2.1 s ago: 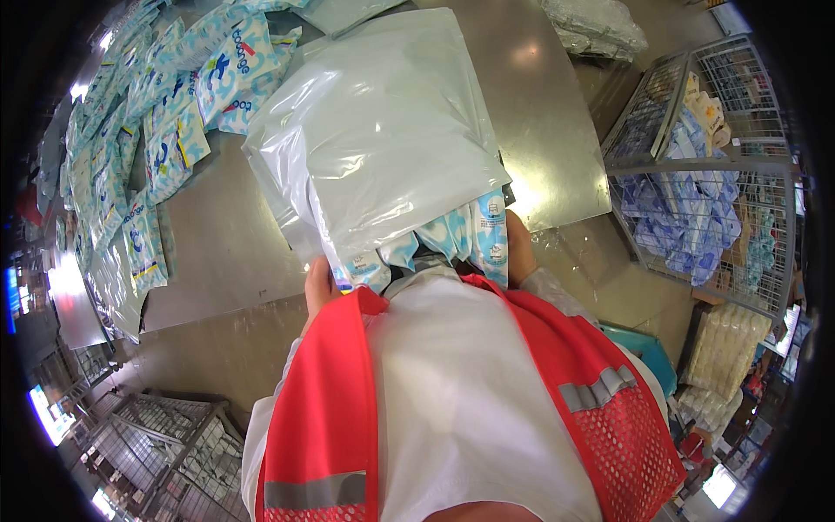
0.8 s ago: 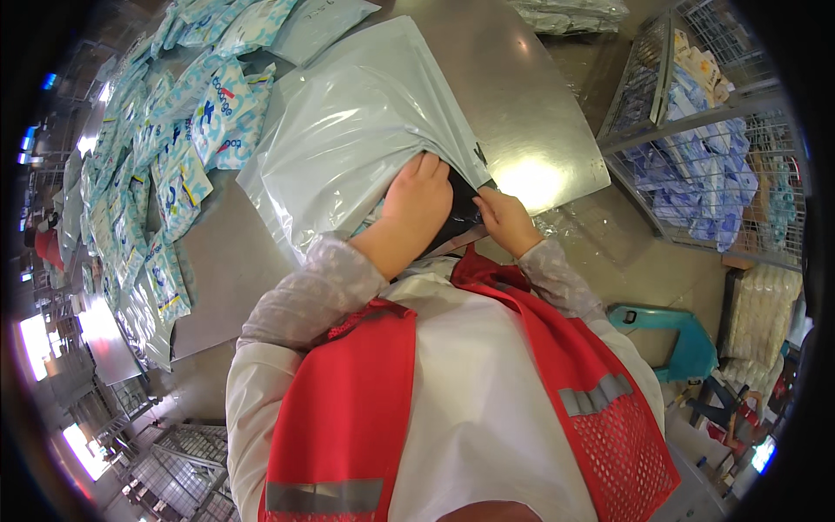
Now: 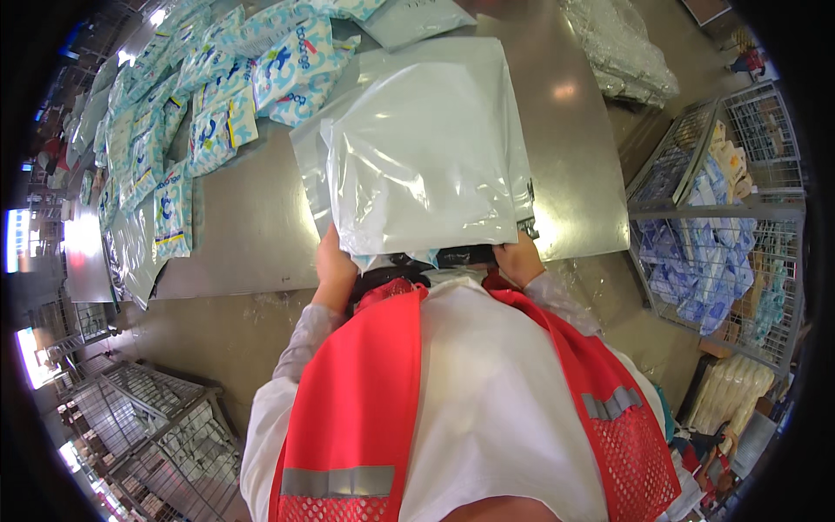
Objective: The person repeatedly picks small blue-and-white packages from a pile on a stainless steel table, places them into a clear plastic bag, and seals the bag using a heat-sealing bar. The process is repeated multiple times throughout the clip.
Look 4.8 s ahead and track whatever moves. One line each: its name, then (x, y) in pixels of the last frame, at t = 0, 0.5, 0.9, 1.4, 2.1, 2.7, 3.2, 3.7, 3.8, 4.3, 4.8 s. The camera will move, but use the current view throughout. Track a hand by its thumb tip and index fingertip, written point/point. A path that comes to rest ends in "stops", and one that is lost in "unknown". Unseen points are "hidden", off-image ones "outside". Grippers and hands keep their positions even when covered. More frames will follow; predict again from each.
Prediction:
grey plastic mailer bag: (420, 157) (409, 75) (392, 25) (422, 171) (427, 169) (430, 177) (432, 165) (408, 118) (408, 114) (412, 153) (422, 193)
bunch of blue-and-white packages: (411, 260) (427, 36) outside hidden hidden hidden hidden (453, 116) hidden hidden hidden
left hand: (354, 238)/(345, 221) (204, 39)/(211, 59) (161, 33)/(175, 37) (334, 272)/(336, 273) (344, 290)/(352, 281) (331, 287)/(360, 276) (341, 271)/(347, 268) (239, 153)/(245, 150) (243, 146)/(249, 143) (278, 163)/(277, 161) (338, 226)/(346, 221)
right hand: (492, 237)/(490, 228) (607, 43)/(607, 67) (609, 11)/(601, 31) (542, 214)/(546, 211) (362, 285)/(363, 275) (583, 271)/(577, 255) (538, 203)/(524, 194) (564, 108)/(558, 114) (554, 92)/(544, 102) (532, 101)/(525, 118) (516, 188)/(509, 192)

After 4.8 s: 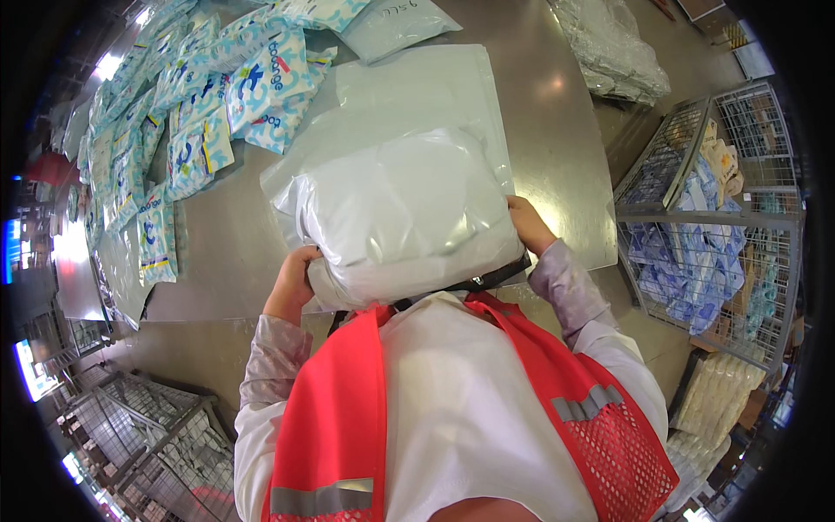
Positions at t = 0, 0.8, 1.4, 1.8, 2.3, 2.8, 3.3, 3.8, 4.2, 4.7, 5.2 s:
grey plastic mailer bag: (404, 215) (408, 217) (360, 215) (174, 255) hidden hidden hidden hidden hidden hidden hidden
blue-and-white package: (157, 235) (157, 235) (157, 235) (157, 235) (165, 236) (155, 247) (199, 159) (187, 201) (220, 252) hidden hidden
bunch of blue-and-white packages: hidden hidden (251, 83) (251, 83) (251, 83) (268, 78) (265, 89) (269, 112) (225, 133) (198, 246) (188, 242)
left hand: (320, 252)/(329, 245) (373, 265)/(329, 223) (256, 265)/(285, 239) (124, 305)/(151, 277) (151, 234)/(139, 227) (143, 256)/(156, 242) (187, 167)/(198, 166) (172, 225)/(178, 218) (201, 269)/(205, 262) (176, 263)/(180, 251) (177, 260)/(190, 244)
right hand: (501, 207)/(494, 210) (467, 224)/(495, 177) (494, 198)/(457, 189) (148, 143)/(166, 165) (176, 214)/(186, 213) (289, 101)/(265, 79) (264, 69)/(254, 50) (265, 74)/(275, 71) (242, 93)/(246, 100) (299, 90)/(328, 77) (183, 204)/(175, 168)

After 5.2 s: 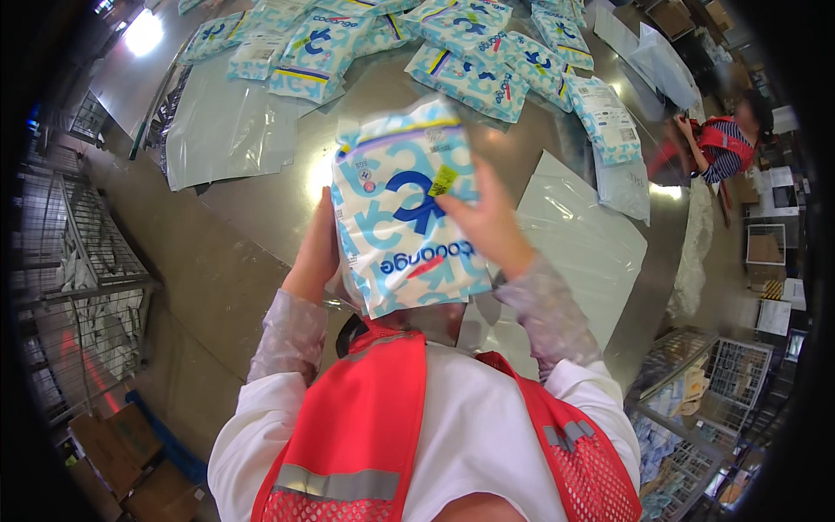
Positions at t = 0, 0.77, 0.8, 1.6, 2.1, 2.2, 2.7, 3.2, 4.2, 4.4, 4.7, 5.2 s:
grey plastic mailer bag: (568, 261) (568, 261) (568, 261) (568, 261) (568, 261) (568, 261) (595, 340) (595, 319) (605, 358) (605, 373) (606, 351) (597, 342)
blue-and-white package: hidden (356, 210) (356, 210) (496, 340) (542, 400) (538, 406) (537, 409) (537, 409) (537, 409) (537, 409) (537, 409) (503, 391)
bunch of blue-and-white packages: (407, 215) (421, 230) (420, 230) (528, 362) (571, 400) (562, 407) (563, 410) (563, 410) (563, 410) (563, 410) (563, 410) (535, 403)
left hand: (331, 196)/(348, 189) (339, 185)/(363, 184) (345, 187)/(371, 188) (495, 357)/(498, 337) (515, 366)/(513, 349) (504, 372)/(500, 357) (499, 331)/(495, 308) (508, 316)/(504, 305) (506, 364)/(533, 355) (487, 379)/(512, 370) (493, 356)/(503, 335) (486, 331)/(485, 316)
right hand: (462, 190)/(481, 149) (506, 242)/(490, 225) (502, 238)/(488, 219) (554, 357)/(538, 343) (594, 372)/(581, 358) (586, 382)/(576, 367) (581, 359)/(579, 351) (583, 325)/(586, 324) (609, 380)/(616, 374) (593, 396)/(602, 389) (585, 374)/(595, 364) (558, 385)/(563, 376)

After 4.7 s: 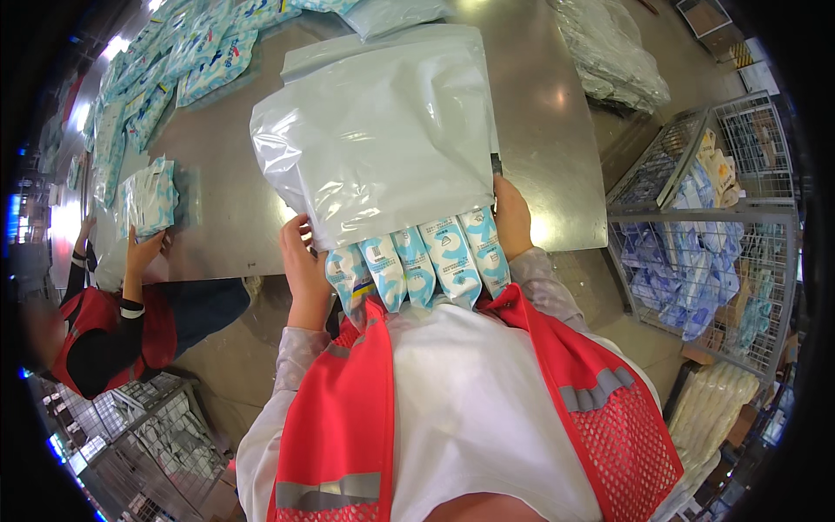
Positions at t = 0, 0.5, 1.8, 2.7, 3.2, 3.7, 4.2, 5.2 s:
grey plastic mailer bag: (381, 146) (393, 156) (387, 164) (376, 147) (376, 149) (385, 150) (387, 134) (379, 132)
left hand: (326, 244)/(309, 218) (331, 228)/(326, 215) (303, 254)/(301, 242) (299, 262)/(303, 263) (300, 262)/(305, 263) (298, 268)/(299, 263) (440, 188)/(444, 173) (278, 224)/(295, 214)
right hand: (490, 204)/(490, 184) (481, 238)/(482, 225) (488, 242)/(490, 230) (315, 267)/(319, 260) (308, 254)/(311, 246) (520, 345)/(530, 341) (476, 201)/(476, 179) (484, 215)/(478, 211)

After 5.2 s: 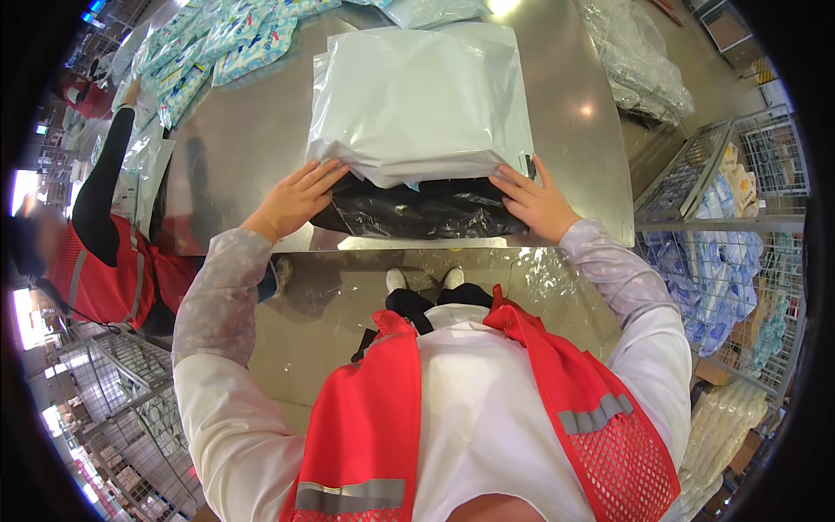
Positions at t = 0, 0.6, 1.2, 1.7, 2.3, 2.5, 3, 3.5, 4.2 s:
grey plastic mailer bag: (420, 117) (423, 111) (408, 122) (454, 167) (445, 146) (436, 156) (430, 171) (439, 174) (388, 122)
left hand: (312, 201)/(331, 192) (271, 129)/(278, 116) (259, 120)/(267, 123) (332, 288)/(352, 163) (306, 174)/(308, 178) (317, 171)/(321, 173) (311, 185)/(313, 182) (364, 162)/(349, 167) (312, 148)/(318, 140)
right hand: (520, 206)/(515, 201) (611, 91)/(579, 88) (593, 91)/(579, 108) (625, 105)/(604, 125) (580, 73)/(577, 107) (533, 96)/(534, 126) (519, 118)/(527, 121) (514, 129)/(507, 123) (495, 79)/(475, 81)

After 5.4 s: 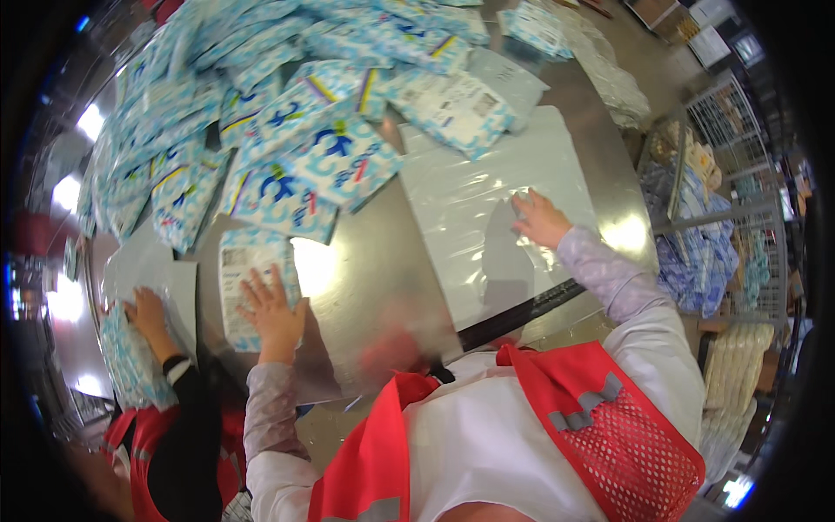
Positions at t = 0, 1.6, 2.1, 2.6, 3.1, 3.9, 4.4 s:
bunch of blue-and-white packages: (333, 157) (338, 151) (314, 159) (381, 272) (385, 257) (372, 252) (424, 244)
blue-and-white package: hidden hidden (333, 91) (333, 91) (333, 91) (342, 79) (493, 127)
left hand: (303, 300)/(269, 264) (286, 171)/(301, 137) (268, 200)/(244, 210) (344, 287)/(288, 279) (442, 280)/(404, 235) (448, 285)/(415, 248) (431, 284)/(403, 244)
right hand: (514, 228)/(512, 202) (371, 107)/(376, 111) (349, 122)/(348, 120) (422, 232)/(408, 216) (426, 237)/(414, 219) (395, 66)/(389, 63) (511, 144)/(491, 142)

